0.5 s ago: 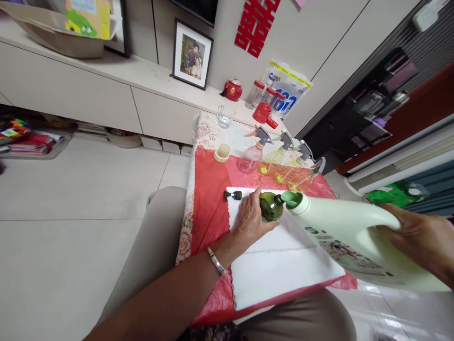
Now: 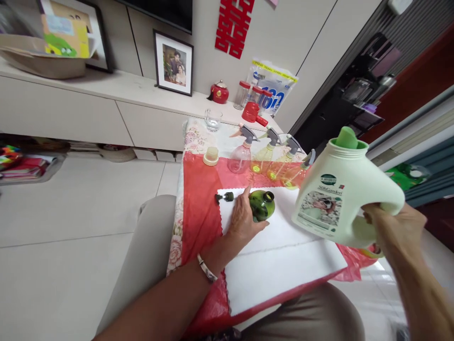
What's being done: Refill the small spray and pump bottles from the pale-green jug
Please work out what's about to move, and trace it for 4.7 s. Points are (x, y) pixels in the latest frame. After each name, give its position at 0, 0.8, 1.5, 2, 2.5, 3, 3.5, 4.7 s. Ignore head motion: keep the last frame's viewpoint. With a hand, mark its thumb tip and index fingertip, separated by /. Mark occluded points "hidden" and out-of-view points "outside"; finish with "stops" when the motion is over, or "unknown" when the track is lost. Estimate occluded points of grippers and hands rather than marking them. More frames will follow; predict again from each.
pale-green detergent jug: (342, 194) (298, 179) (309, 180) stops
white cloth with scalloped edges: (277, 249) (277, 249) (277, 249) (277, 249) (277, 249) (277, 249) (277, 249) (280, 233)
left hand: (266, 224)/(251, 187) (250, 196)/(245, 185) outside/(347, 340) unknown
right hand: (360, 205)/(367, 206) (308, 189)/(309, 192) (344, 214)/(337, 200) (358, 221)/(348, 203) (392, 229)/(376, 211) (413, 235)/(407, 231) (412, 240)/(407, 235) (375, 241)/(365, 231)

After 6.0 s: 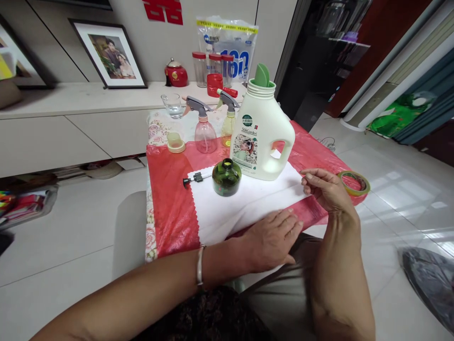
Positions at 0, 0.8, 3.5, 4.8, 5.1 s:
round dark-green bottle: (226, 176) (226, 176) (226, 176) (233, 179) (237, 185)
dark pump head with white tube: (196, 177) (196, 177) (181, 174) (295, 140) (296, 144)
white cloth with scalloped edges: (247, 197) (248, 198) (243, 211) stops
left hand: (294, 255)/(297, 223) (287, 246)/(295, 233) (191, 177)/(190, 171) (241, 194)/(227, 163) (246, 202)/(232, 169)
right hand: (305, 177)/(301, 174) (307, 179)/(303, 175) (249, 219)/(244, 215) (276, 155)/(278, 149) (270, 157)/(274, 149)

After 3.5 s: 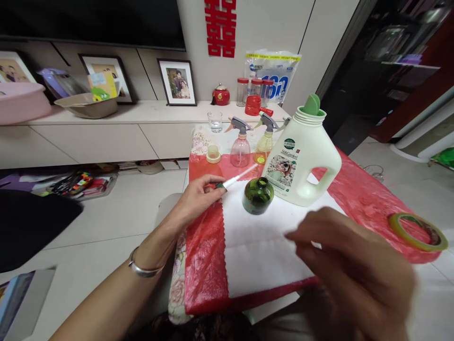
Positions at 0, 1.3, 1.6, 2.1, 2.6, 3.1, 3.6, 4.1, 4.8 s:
round dark-green bottle: (258, 195) (265, 198) (269, 206) stops
dark pump head with white tube: (219, 186) (347, 171) (349, 177) (319, 177) (272, 188) (271, 187) (273, 188) stops
left hand: (228, 190)/(227, 184) (272, 215)/(261, 182) (276, 226)/(265, 188) (278, 228)/(265, 186) (278, 228)/(266, 188) (279, 227)/(268, 186) stops
right hand: (294, 251)/(288, 245) (323, 184)/(325, 178) (317, 186)/(321, 179) (293, 188)/(296, 182) (271, 199)/(273, 190) (271, 200)/(273, 184) (273, 195)/(272, 188) (271, 198)/(270, 189) (267, 200)/(269, 186)

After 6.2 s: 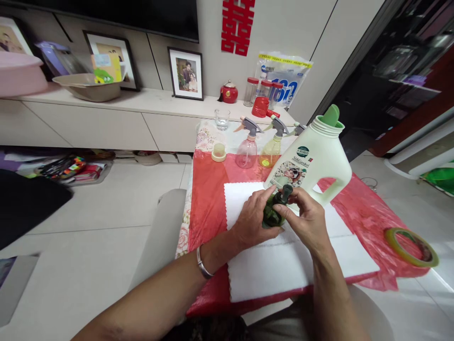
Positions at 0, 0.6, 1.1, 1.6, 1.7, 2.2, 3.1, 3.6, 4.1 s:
left hand: (282, 228)/(276, 186) (282, 228)/(280, 191) (282, 229)/(272, 185) (282, 229)/(271, 184) (282, 229)/(270, 184) (282, 231)/(270, 185) (282, 233)/(269, 185) (277, 229)/(265, 186) (277, 230)/(262, 183)
right hand: (276, 205)/(280, 195) (275, 206)/(282, 198) (280, 205)/(285, 179) (281, 203)/(306, 167) (278, 203)/(312, 166) (280, 207)/(312, 166) (278, 206)/(296, 169) (271, 202)/(287, 174) (262, 227)/(269, 193)

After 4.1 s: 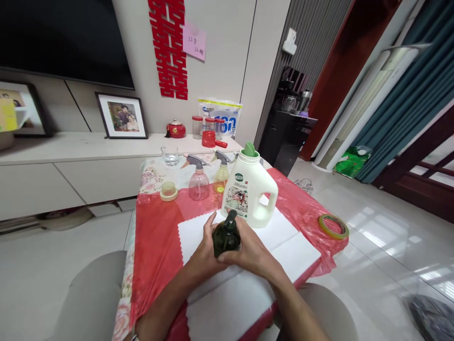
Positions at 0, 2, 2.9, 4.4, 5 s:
round dark-green bottle: (226, 241) (276, 174) (276, 174) hidden hidden
dark pump head with white tube: (230, 224) (278, 164) (278, 164) hidden hidden
translucent yellow spray bottle: hidden hidden (238, 244) (223, 239) (227, 241)
grey and pale-green trigger spray head: hidden (260, 166) (258, 204) (225, 211) (248, 203)
left hand: (235, 256)/(215, 213) (227, 238)/(225, 232) (228, 249)/(228, 223) (236, 256)/(222, 218) (238, 263)/(226, 218)
right hand: (220, 260)/(221, 222) (257, 171)/(258, 172) (253, 225)/(257, 221) (222, 224)/(239, 187) (241, 212)/(247, 189)

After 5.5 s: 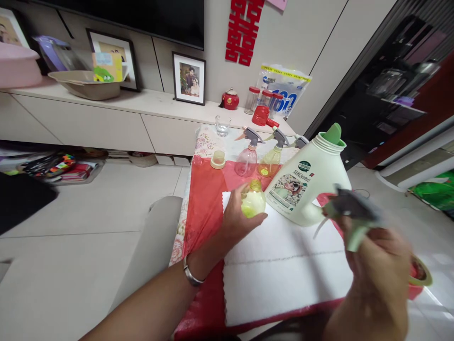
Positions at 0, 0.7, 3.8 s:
grey and pale-green trigger spray head: (355, 212) (262, 239) (262, 239)
right hand: (338, 217)/(346, 196) (303, 218)/(303, 205) unknown

